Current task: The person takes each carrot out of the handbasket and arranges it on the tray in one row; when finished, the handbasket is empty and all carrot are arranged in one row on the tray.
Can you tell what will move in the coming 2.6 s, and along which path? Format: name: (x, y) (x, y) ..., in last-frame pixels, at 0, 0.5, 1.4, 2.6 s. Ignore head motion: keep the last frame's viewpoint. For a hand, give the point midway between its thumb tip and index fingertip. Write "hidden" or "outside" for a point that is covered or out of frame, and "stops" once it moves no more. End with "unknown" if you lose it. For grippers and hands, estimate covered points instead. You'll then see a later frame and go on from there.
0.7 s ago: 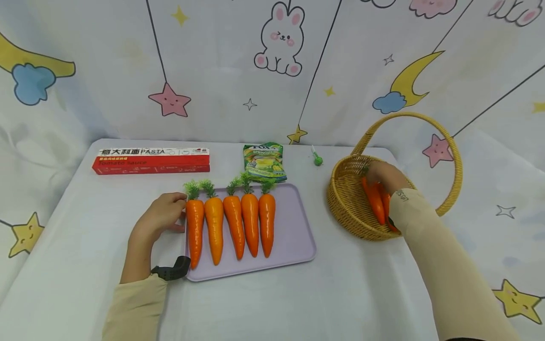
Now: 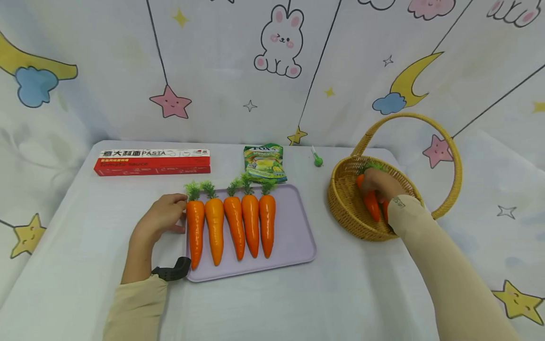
orange toy carrot with green top: (370, 199) (368, 194) (351, 191) (287, 222)
right hand: (371, 190) (366, 183) (349, 177) (287, 206)

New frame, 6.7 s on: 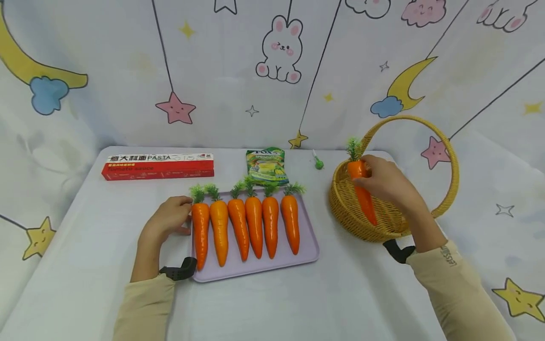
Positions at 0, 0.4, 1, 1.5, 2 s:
orange toy carrot with green top: (363, 190) (320, 217) (307, 226) (303, 225) (302, 226)
right hand: (357, 174) (317, 199) (304, 205) stops

